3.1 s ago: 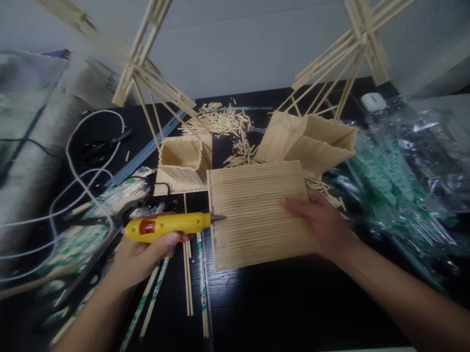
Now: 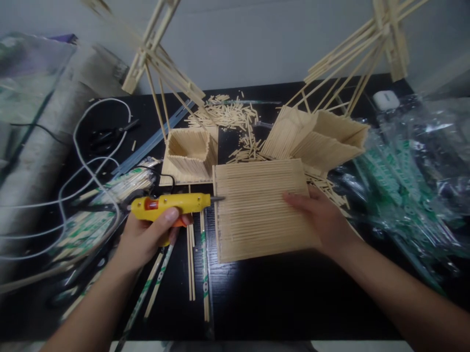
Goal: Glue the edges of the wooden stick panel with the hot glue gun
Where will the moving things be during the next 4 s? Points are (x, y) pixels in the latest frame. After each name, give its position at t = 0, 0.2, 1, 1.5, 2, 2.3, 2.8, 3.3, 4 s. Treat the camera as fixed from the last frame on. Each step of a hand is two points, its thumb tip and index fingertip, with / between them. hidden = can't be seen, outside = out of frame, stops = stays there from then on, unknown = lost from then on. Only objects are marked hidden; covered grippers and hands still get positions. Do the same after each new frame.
yellow hot glue gun: (171, 205) (177, 208) (183, 211) (183, 216) (180, 209) (179, 212) (179, 215) (181, 216) (181, 220)
flat wooden stick panel: (264, 209) (264, 209) (267, 201) (270, 196) (267, 199) (269, 199) stops
left hand: (178, 207)/(185, 220) (185, 213)/(190, 226) (190, 217)/(193, 233) (191, 223)/(195, 237) (191, 216)/(193, 228) (188, 218)/(189, 229) (186, 222)/(183, 236) (188, 222)/(189, 235) (188, 225)/(189, 238)
right hand: (276, 190)/(272, 189) (276, 187)/(272, 190) (282, 186)/(284, 188) (286, 180)/(287, 186) (282, 186)/(285, 190) (285, 184)/(283, 187) stops

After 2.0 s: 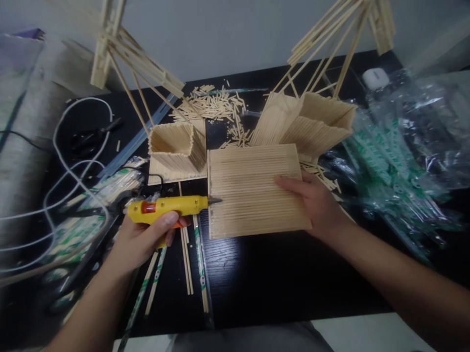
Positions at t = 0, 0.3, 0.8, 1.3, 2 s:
yellow hot glue gun: (168, 207) (168, 210) (169, 214) (170, 215) (171, 218)
left hand: (179, 213)/(185, 225) (177, 216)/(182, 226) (176, 219)/(176, 234) (177, 220)/(182, 232) (178, 222)/(182, 236)

